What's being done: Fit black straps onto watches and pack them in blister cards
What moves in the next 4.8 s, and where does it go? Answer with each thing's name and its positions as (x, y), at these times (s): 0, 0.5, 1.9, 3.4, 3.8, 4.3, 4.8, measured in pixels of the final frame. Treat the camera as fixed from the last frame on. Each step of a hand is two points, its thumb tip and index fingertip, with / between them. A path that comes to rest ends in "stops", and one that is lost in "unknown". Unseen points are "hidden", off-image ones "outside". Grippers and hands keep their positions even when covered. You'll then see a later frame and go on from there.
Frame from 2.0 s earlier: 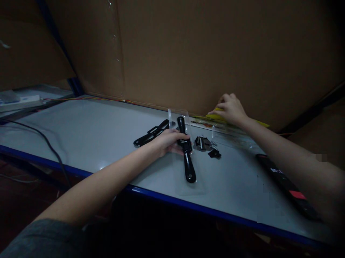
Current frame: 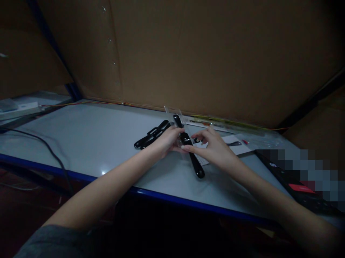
black two-handled spokeshave: (186, 140) (189, 140) (191, 140) (182, 140) (179, 138) (180, 139) (177, 137)
clear plastic blister shell: (184, 143) (186, 142) (188, 143) (181, 143) (177, 141) (178, 142) (175, 140)
yellow and white backing card: (229, 145) (229, 145) (229, 145) (229, 145) (219, 150) (220, 151) hidden
left hand: (186, 131)/(186, 132) (188, 131)/(188, 130) (194, 133)/(193, 132) (190, 134)/(190, 132) (185, 131)/(183, 129) stops
right hand: (186, 148)/(192, 139) (188, 144)/(189, 139) (187, 143)/(189, 132) (217, 130)/(213, 125) (218, 152)/(214, 141) (221, 153)/(216, 140) unknown

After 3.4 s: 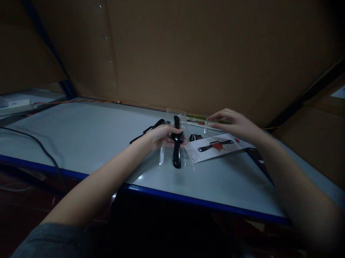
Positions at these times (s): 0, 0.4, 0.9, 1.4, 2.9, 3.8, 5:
black two-handled spokeshave: (177, 138) (175, 136) (176, 137) (173, 135) (178, 154) (179, 159) hidden
clear plastic blister shell: (176, 141) (172, 139) (174, 140) (171, 138) (172, 160) (173, 164) (149, 189)
yellow and white backing card: (217, 146) (212, 148) (213, 149) hidden (282, 81) (239, 106) (177, 154)
left hand: (184, 132)/(184, 130) (180, 130)/(178, 128) (181, 132)/(179, 129) (179, 130)/(179, 127) (193, 147)/(193, 150) (194, 155)/(199, 151) (194, 148)/(195, 147)
right hand: (211, 129)/(207, 124) (212, 150)/(208, 140) (215, 151)/(211, 139) unknown

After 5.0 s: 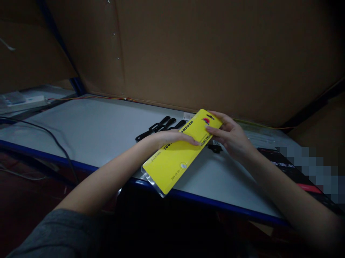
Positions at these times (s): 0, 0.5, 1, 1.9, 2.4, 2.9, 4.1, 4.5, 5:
black two-handled spokeshave: hidden hidden hidden (120, 126) (135, 120) stops
clear plastic blister shell: (154, 183) (151, 180) (136, 151) (121, 125) (134, 123) stops
yellow and white backing card: (182, 150) (187, 150) (184, 129) (112, 132) (134, 126) stops
black two-handled spokeshave: (175, 128) (175, 128) (175, 128) (175, 128) (171, 131) (174, 133) (199, 138) (201, 139) (200, 136)
left hand: (200, 146)/(202, 144) (201, 151)/(204, 147) (192, 133)/(193, 121) (154, 115)/(142, 112) (178, 134)/(173, 125) (179, 130)/(174, 129) (197, 130)/(203, 135) (198, 133)/(205, 136) (199, 131)/(202, 132)
right hand: (207, 128)/(209, 113) (207, 128)/(217, 111) (225, 114)/(225, 105) (218, 127)/(219, 128) (205, 134)/(207, 133) (207, 133)/(208, 132) (200, 133)/(201, 132) (201, 133)/(204, 129) (213, 127)/(215, 127)

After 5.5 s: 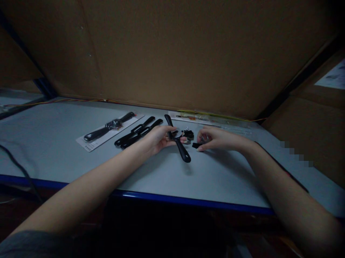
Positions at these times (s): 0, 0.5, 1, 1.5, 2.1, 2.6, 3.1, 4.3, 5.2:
black two-handled spokeshave: (176, 136) (181, 141) (180, 140) (179, 141) (181, 143) (187, 154) (181, 147) (181, 144) (181, 141)
small steel blade: (177, 135) (182, 140) hidden hidden (184, 142) hidden hidden hidden hidden
small black cap plate: (197, 145) (193, 136) (184, 137) (181, 139) (193, 135) (190, 150) (183, 146) (183, 143) hidden
small silver screw: hidden hidden hidden hidden (202, 142) (202, 140) (202, 138) (185, 142) (184, 140)
left hand: (177, 130)/(179, 130) (181, 132)/(188, 135) (182, 133)/(187, 136) (181, 135)/(187, 135) (181, 131)/(190, 138) (189, 130)/(198, 150) (186, 145)/(188, 142) (185, 147)/(186, 138) (184, 145)/(184, 135)
right hand: (197, 151)/(198, 144) (188, 134)/(189, 129) (189, 125)/(190, 125) (182, 141)/(181, 134) (193, 133)/(191, 128) (188, 154)/(187, 137) (202, 137)/(205, 133) (182, 137)/(187, 139) (182, 138)/(185, 138)

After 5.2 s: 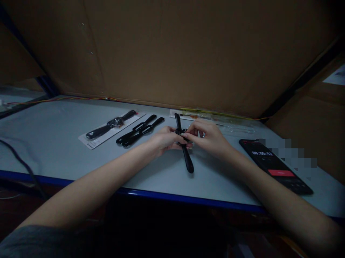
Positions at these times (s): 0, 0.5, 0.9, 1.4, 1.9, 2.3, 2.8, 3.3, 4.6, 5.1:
right hand: (185, 136)/(188, 137) (186, 135)/(182, 130) (189, 138)/(184, 136) (184, 136)/(182, 136) (191, 126)/(192, 136) (185, 136)/(194, 143) (189, 132)/(188, 141) (188, 138)/(192, 142) (190, 130)/(191, 138) (189, 133)/(189, 138)

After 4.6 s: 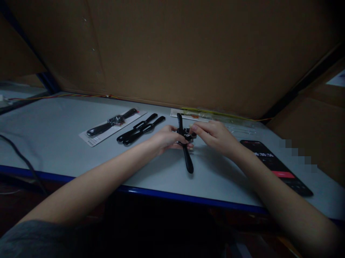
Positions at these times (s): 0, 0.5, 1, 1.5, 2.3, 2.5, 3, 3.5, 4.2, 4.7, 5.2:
black two-handled spokeshave: (183, 138) (183, 138) (185, 141) (184, 140) (178, 137) (175, 135) (176, 135) (177, 135) (183, 137) (192, 135) (213, 123)
small black cap plate: (185, 137) (185, 137) hidden hidden (180, 135) (177, 134) (178, 133) (179, 133) hidden hidden (216, 124)
small silver screw: (188, 135) (187, 134) hidden hidden (183, 134) hidden hidden hidden hidden hidden (218, 125)
clear plastic blister shell: (240, 130) (240, 130) (240, 130) (240, 130) (240, 130) (240, 130) (236, 126) (224, 113) hidden hidden hidden
left hand: (188, 144)/(189, 134) (188, 143)/(184, 131) (189, 146)/(185, 133) (190, 146)/(185, 132) (182, 131)/(189, 135) (184, 129)/(186, 132) (184, 130)/(184, 129) (185, 126)/(187, 130) (188, 121)/(193, 125) (191, 135)/(198, 129) (179, 128)/(182, 120)
right hand: (191, 129)/(191, 137) (190, 132)/(190, 137) (186, 134)/(192, 144) (187, 138)/(193, 142) (202, 125)/(206, 129) (207, 127)/(209, 126) (215, 128)/(214, 117) (220, 119)/(208, 110) (196, 135)/(197, 115) (192, 126)/(189, 128) (215, 108)/(218, 112)

